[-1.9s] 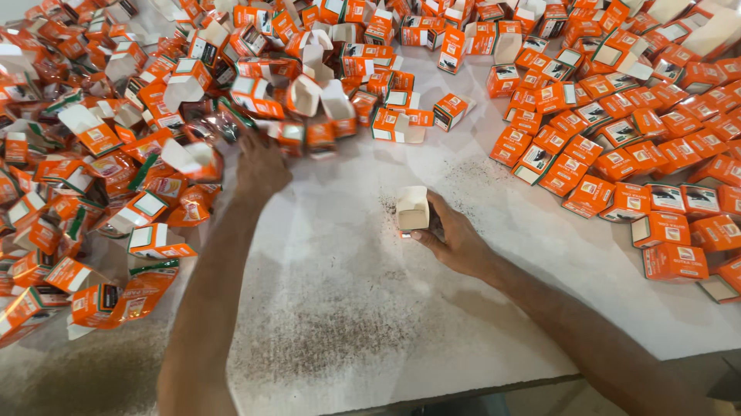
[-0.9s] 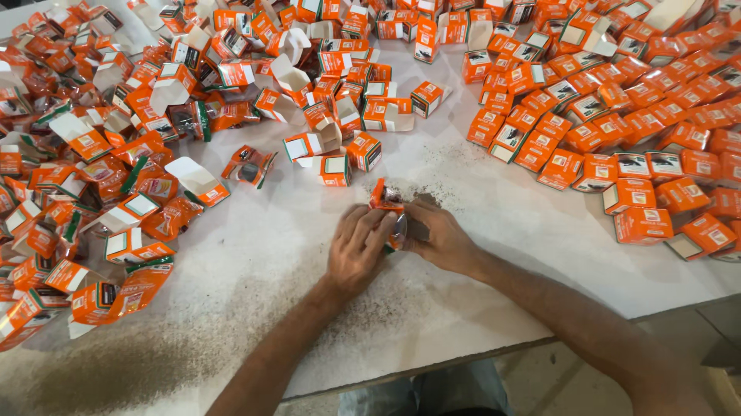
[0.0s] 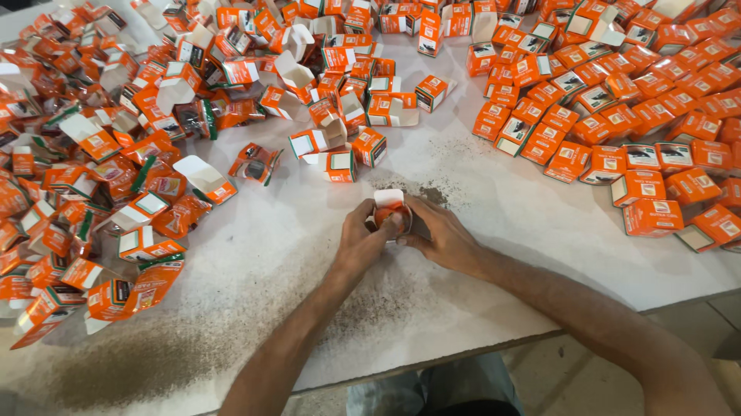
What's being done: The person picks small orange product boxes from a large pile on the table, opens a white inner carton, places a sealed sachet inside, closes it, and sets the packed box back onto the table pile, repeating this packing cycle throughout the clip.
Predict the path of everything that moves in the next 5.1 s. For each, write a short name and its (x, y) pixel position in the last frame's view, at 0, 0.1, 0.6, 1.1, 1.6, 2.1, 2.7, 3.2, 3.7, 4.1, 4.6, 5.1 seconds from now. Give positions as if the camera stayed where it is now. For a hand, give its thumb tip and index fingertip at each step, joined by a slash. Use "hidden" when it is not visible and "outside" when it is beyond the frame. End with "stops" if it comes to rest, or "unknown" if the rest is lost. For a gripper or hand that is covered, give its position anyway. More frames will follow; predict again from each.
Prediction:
small orange carton: (390, 213) (391, 216) (389, 216) (399, 226) (402, 225) (394, 217) (472, 134) stops
small orange carton: (369, 147) (369, 147) (369, 147) (369, 147) (369, 147) (369, 147) (430, 164) (399, 209) (397, 206) (398, 215) (394, 214) (399, 222)
orange sealed sachet: (255, 163) (255, 163) (255, 163) (255, 163) (255, 163) (255, 163) (255, 163) (298, 193) (403, 225) (406, 217) (394, 215) hidden
left hand: (399, 216)/(393, 210) (393, 210)/(388, 209) (376, 211)/(390, 210) (397, 247)/(401, 220) (398, 236)/(397, 226) (396, 244)/(401, 223) (402, 206)/(421, 182) (295, 202)/(298, 185) (398, 236)/(398, 210) (396, 220)/(393, 202) (388, 223)/(393, 209) (394, 220)/(394, 203)
right hand: (399, 244)/(399, 195) (400, 245)/(404, 192) (409, 242)/(396, 210) (410, 238)/(414, 210) (405, 240)/(406, 220) (410, 230)/(409, 216) (427, 190)/(428, 154) (405, 230)/(404, 196) (404, 246)/(401, 209) (409, 246)/(400, 202) (406, 242)/(400, 211) (404, 242)/(411, 215)

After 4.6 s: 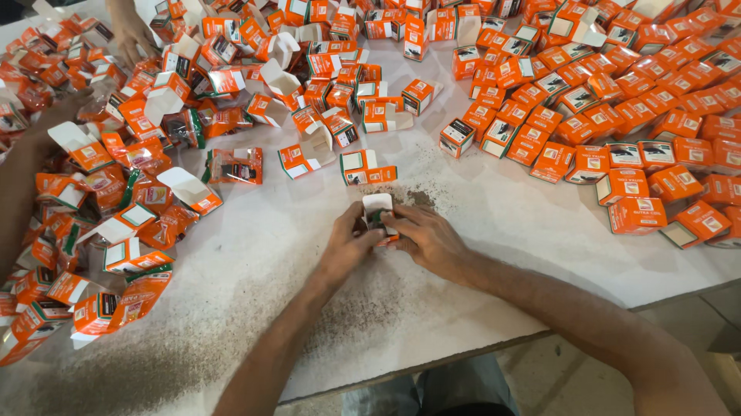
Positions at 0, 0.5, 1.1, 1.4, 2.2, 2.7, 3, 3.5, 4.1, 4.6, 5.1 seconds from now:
small orange carton: (380, 218) (385, 226) (388, 226) (422, 170) (493, 164) stops
small orange carton: (368, 169) (368, 169) (368, 169) (368, 169) (366, 220) (385, 224) (376, 209) (376, 218) (375, 219) (381, 228) (384, 231)
orange sealed sachet: (234, 166) (234, 166) (234, 166) (234, 166) (243, 165) (372, 226) (381, 225) (380, 224) (374, 225) hidden hidden
left hand: (373, 228)/(378, 214) (379, 225)/(379, 208) (384, 249)/(384, 235) (362, 208)/(356, 174) (247, 180)/(253, 146) (364, 242)/(360, 230) (383, 245)/(381, 219) (375, 222)/(352, 194) (361, 215)/(373, 215) (383, 247)/(384, 220) (383, 251)/(378, 237)
right hand: (391, 247)/(384, 216) (389, 246)/(395, 220) (390, 246)/(390, 226) (426, 188)/(431, 164) (383, 245)/(376, 199) (386, 252)/(386, 219) (387, 249)/(382, 212) (383, 251)/(379, 209) (387, 247)/(380, 217) (388, 242)/(398, 208) (388, 245)/(384, 226)

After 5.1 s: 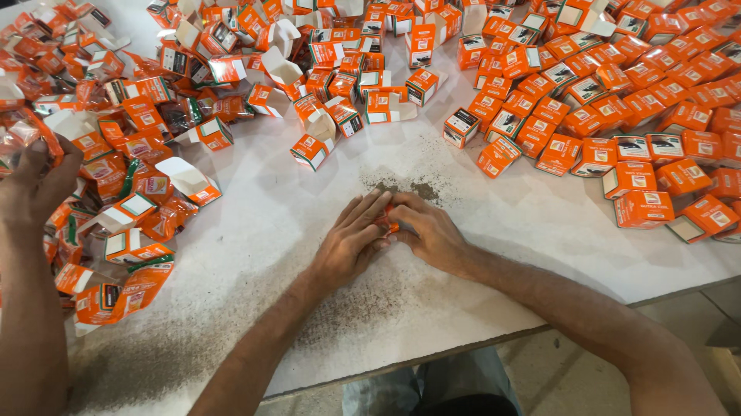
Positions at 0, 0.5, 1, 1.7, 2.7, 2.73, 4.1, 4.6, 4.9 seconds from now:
small orange carton: (388, 223) (505, 72) stops
small orange carton: (313, 147) (322, 150) (376, 186) (380, 211) (374, 214) (373, 213) (384, 219) (508, 110) (508, 110)
small orange carton: (210, 135) (210, 135) (210, 135) (210, 135) (210, 135) (210, 135) (210, 135) (301, 221) (405, 177)
orange sealed sachet: (232, 109) (232, 109) (229, 91) (328, 194) (376, 218) (378, 219) hidden hidden hidden
left hand: (387, 243)/(383, 230) (337, 157)/(317, 141) (253, 118)/(238, 67) (329, 209)/(310, 184) (372, 210)/(371, 205) (373, 210)/(371, 206) (381, 246)/(383, 224) (314, 240)/(281, 207) (355, 194)/(361, 150)
right hand: (392, 237)/(389, 219) (397, 200)/(390, 177) (384, 215)/(385, 175) (386, 238)/(385, 198) (389, 239)/(388, 197) (389, 239)/(387, 198) (393, 237)/(384, 217) (383, 225)/(388, 184) (396, 200)/(403, 171)

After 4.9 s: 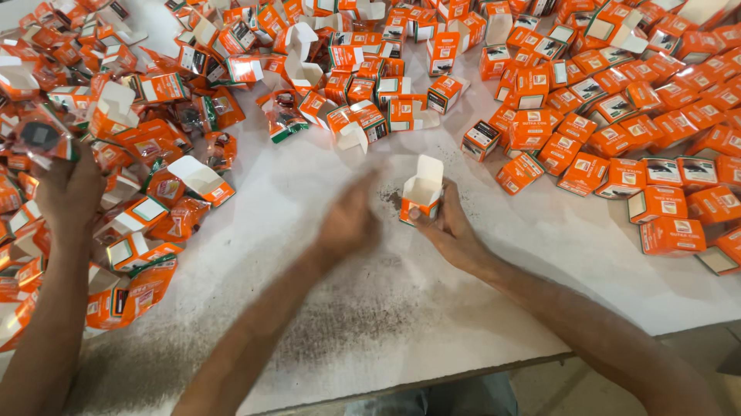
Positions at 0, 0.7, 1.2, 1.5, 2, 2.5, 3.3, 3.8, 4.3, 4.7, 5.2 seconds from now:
small orange carton: (421, 193) (389, 234) (385, 235) (385, 235) (380, 234) (382, 239) (387, 243) (457, 110) stops
small orange carton: hidden (353, 181) (353, 181) (353, 181) (353, 181) (353, 181) (353, 181) (356, 176) (376, 220) (377, 228) (383, 227)
small orange carton: (203, 180) (203, 180) (203, 180) (203, 180) (203, 180) (203, 180) (203, 180) (203, 180) (203, 180) (272, 173) (296, 170)
orange sealed sachet: (284, 114) (329, 213) (392, 243) (392, 242) (379, 236) hidden hidden hidden hidden hidden hidden
orange sealed sachet: hidden hidden hidden hidden hidden hidden hidden (194, 227) (178, 235) (282, 222) (387, 234)
left hand: (369, 208)/(378, 164) (331, 219)/(331, 208) (389, 266)/(384, 237) (384, 243)/(380, 235) (378, 244)/(375, 233) (377, 237)/(383, 222) (388, 276)/(391, 258) (362, 190)/(346, 161) (233, 204)/(201, 185) (291, 234)/(282, 212) (394, 259)/(386, 227)
right hand: (413, 218)/(420, 187) (396, 262)/(398, 220) (394, 271)/(393, 230) (393, 272)/(395, 223) (397, 267)/(388, 229) (395, 268)/(393, 240) (396, 264)/(397, 232) (416, 223)/(429, 182) (388, 250)/(387, 203) (397, 250)/(395, 211) (400, 256)/(395, 215)

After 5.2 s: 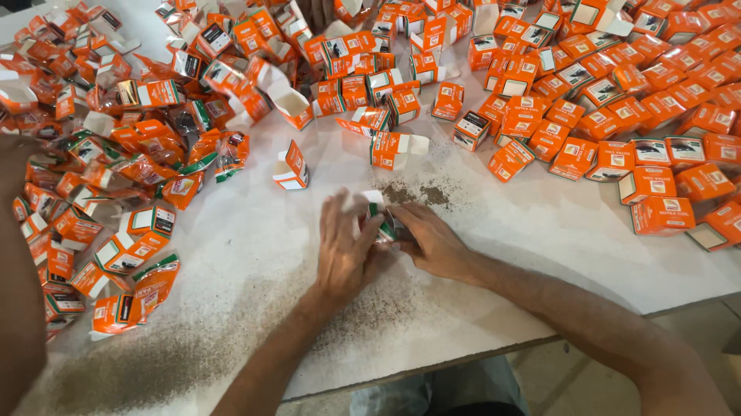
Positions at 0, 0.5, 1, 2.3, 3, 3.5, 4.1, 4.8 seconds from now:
small orange carton: (377, 217) (375, 221) (374, 223) (465, 141) (506, 112) stops
small orange carton: (396, 150) (396, 150) (396, 150) (396, 150) (412, 140) (389, 207) (403, 225) (387, 216)
small orange carton: (366, 120) (366, 120) (366, 120) (366, 120) (365, 135) (369, 150) stops
small orange carton: (292, 166) (292, 166) (292, 166) (292, 166) (292, 166) (292, 166) (329, 204) (330, 192)
orange sealed sachet: (232, 154) (232, 154) (232, 154) (232, 154) (232, 154) (229, 146) (391, 230) (391, 221)
left hand: (389, 247)/(380, 216) (376, 217)/(376, 215) (367, 219)/(370, 219) (360, 248)/(352, 223) (409, 157)/(399, 131) (248, 150)/(233, 125) (385, 243)/(375, 229) (381, 217)/(364, 178)
right hand: (396, 245)/(389, 205) (397, 246)/(391, 200) (395, 245)/(379, 221) (457, 159)/(470, 122) (418, 193)/(427, 155) (395, 230)/(390, 188) (396, 252)/(391, 220) (397, 245)/(393, 201)

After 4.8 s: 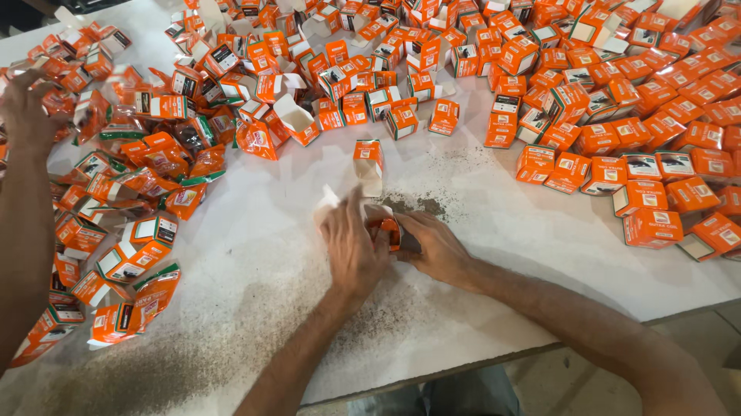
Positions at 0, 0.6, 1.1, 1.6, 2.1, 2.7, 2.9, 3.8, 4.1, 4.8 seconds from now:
small orange carton: (384, 229) (381, 231) (380, 235) (386, 239) (390, 238) (467, 119) stops
small orange carton: (368, 165) (368, 165) (368, 165) (368, 165) (368, 165) (397, 175) (401, 202) (381, 220) (384, 224) (382, 226)
small orange carton: (329, 206) (304, 215) stops
orange sealed sachet: hidden hidden hidden hidden (216, 174) (216, 174) (216, 174) (392, 233) (394, 227) (383, 232)
left hand: (379, 230)/(362, 192) (367, 234)/(377, 220) (378, 232)/(378, 223) (386, 259)/(384, 237) (389, 265)/(386, 250) (384, 180)/(393, 160) (331, 178)/(339, 149) (386, 250)/(389, 225) (392, 232)/(384, 218) (368, 225)/(381, 222)
right hand: (394, 258)/(390, 214) (398, 262)/(380, 227) (394, 259)/(390, 217) (397, 256)/(405, 226) (395, 257)/(392, 218) (414, 202)/(436, 150) (408, 219)/(408, 182) (394, 255)/(393, 221) (395, 255)/(390, 214) (403, 248)/(389, 219)

